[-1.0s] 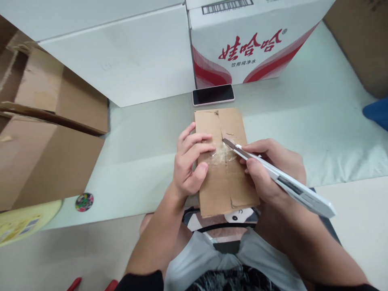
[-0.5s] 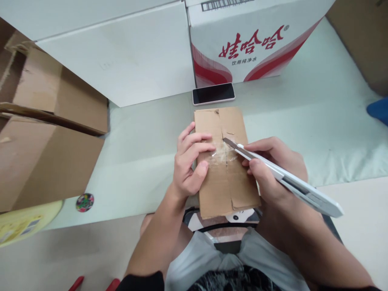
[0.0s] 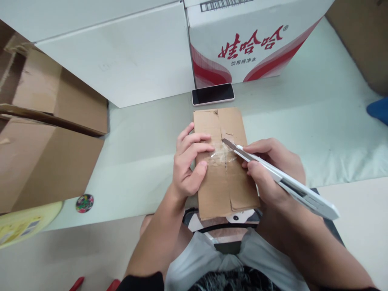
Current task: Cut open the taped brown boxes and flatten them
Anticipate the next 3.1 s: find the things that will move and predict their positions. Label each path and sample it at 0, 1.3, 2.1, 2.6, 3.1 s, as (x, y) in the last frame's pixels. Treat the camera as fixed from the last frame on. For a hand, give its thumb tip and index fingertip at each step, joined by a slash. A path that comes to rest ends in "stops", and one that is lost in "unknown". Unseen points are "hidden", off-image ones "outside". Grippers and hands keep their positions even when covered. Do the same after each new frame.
small taped brown cardboard box: (223, 162) (223, 161) (222, 161) (199, 157) (189, 158)
white utility knife: (283, 180) (282, 180) (280, 176) (255, 148) (238, 148)
left hand: (205, 161)/(214, 152) (205, 160)/(214, 152) (203, 160)/(213, 152) (179, 146)/(186, 149) (167, 161)/(167, 133)
right hand: (246, 162)/(242, 158) (245, 163)/(241, 156) (248, 162)/(245, 155) (245, 144)/(244, 131) (246, 148)/(235, 137)

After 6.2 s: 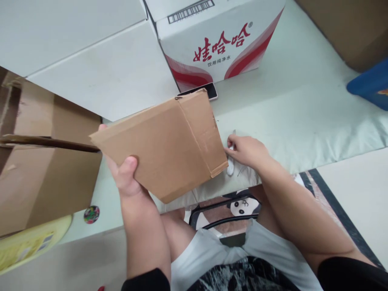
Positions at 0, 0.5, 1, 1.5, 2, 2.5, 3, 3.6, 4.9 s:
small taped brown cardboard box: (167, 145) (131, 146) (158, 150) (179, 158) (184, 153) (188, 157) (193, 149) (195, 127) (201, 124)
white utility knife: (231, 158) (233, 145) (258, 130) (248, 135) (252, 145) (247, 129) (267, 127) (273, 123) (270, 126)
left hand: (133, 153)/(109, 126) (133, 172)/(38, 139) (185, 201)/(106, 159) (186, 208)/(122, 158) (184, 206)/(114, 143) (185, 211)/(120, 148) (184, 209)/(129, 143) (169, 183)/(138, 136) (178, 178)/(149, 135)
right hand: (226, 148)/(228, 148) (230, 142)/(227, 129) (252, 129)/(246, 120) (250, 139)/(228, 121) (238, 127)/(240, 112) (240, 132)/(238, 115) (247, 124)/(261, 129) (255, 117)/(269, 123) (267, 122)/(278, 119)

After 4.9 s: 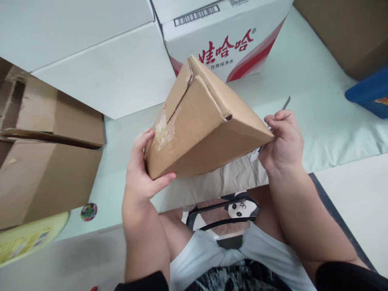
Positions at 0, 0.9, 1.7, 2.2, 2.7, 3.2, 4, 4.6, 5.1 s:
small taped brown cardboard box: (203, 124) (209, 116) (209, 117) (208, 117) (207, 118) (207, 118) (207, 119) (207, 117) (209, 116)
white utility knife: (270, 129) (256, 141) (255, 146) (256, 143) (255, 145) (255, 146) (254, 148) (252, 151) (252, 157)
right hand: (268, 125)/(278, 123) (265, 122)/(265, 127) (262, 125)/(265, 128) (264, 123)/(266, 127) (264, 122)/(266, 127) (265, 121)/(266, 127) (265, 124)/(264, 126) (264, 124)/(262, 128) (264, 126)/(261, 131)

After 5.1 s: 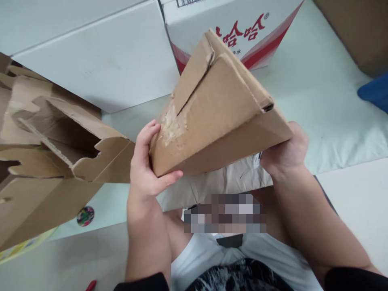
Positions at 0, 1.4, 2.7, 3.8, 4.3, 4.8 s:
small taped brown cardboard box: (216, 112) (223, 105) (207, 101) (203, 115) stops
white utility knife: (260, 157) (256, 158) (250, 156) (247, 162) (247, 162) (250, 164)
left hand: (181, 182)/(156, 127) (181, 188)/(158, 127) (159, 153)/(154, 126) (166, 137)/(161, 124) (157, 134)/(163, 123) (160, 133)/(160, 128)
right hand: (275, 124)/(272, 129) (283, 118)/(275, 130) (260, 117)/(247, 133) (232, 139)/(220, 138) (232, 138)/(219, 137) (234, 140)/(221, 140)

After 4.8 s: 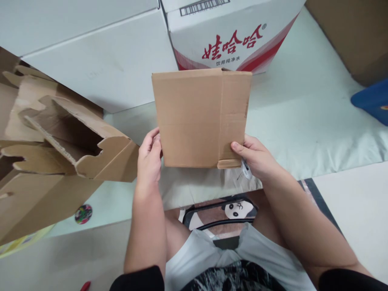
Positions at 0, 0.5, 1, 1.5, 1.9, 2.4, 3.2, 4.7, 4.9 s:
small taped brown cardboard box: (202, 118) (202, 120) (202, 119) (202, 119) (204, 119) (203, 119) (206, 119) (195, 150) (195, 154)
white utility knife: (246, 166) (246, 166) (245, 166) (245, 166) (246, 166) (245, 165) (246, 167) (253, 175) (252, 170)
left hand: (160, 133)/(161, 129) (162, 136)/(161, 130) (162, 137)/(163, 135) (162, 137)/(163, 136) (163, 137)/(164, 136) (164, 138)/(164, 137) (162, 134)/(167, 135) (155, 140)/(151, 133) (145, 136)/(149, 138)
right hand: (231, 142)/(219, 142) (231, 142)/(218, 141) (231, 141)/(221, 141) (231, 141)/(220, 140) (230, 140)/(221, 141) (229, 140)/(221, 141) (231, 137)/(221, 140) (230, 148)/(219, 154) (228, 146)/(222, 153)

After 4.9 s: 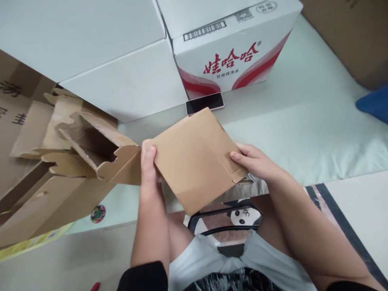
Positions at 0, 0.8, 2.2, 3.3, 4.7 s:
small taped brown cardboard box: (196, 160) (201, 131) (186, 121) (197, 125) (197, 126)
white utility knife: (250, 175) (248, 145) (284, 135) (272, 143) (267, 153)
left hand: (153, 145)/(156, 145) (157, 143)/(166, 145) (149, 137)/(167, 135) (162, 136)/(173, 136) (164, 137)/(174, 136)
right hand: (226, 153)/(223, 159) (232, 144)/(229, 130) (262, 130)/(245, 147) (235, 145)/(229, 151) (230, 149)/(224, 152)

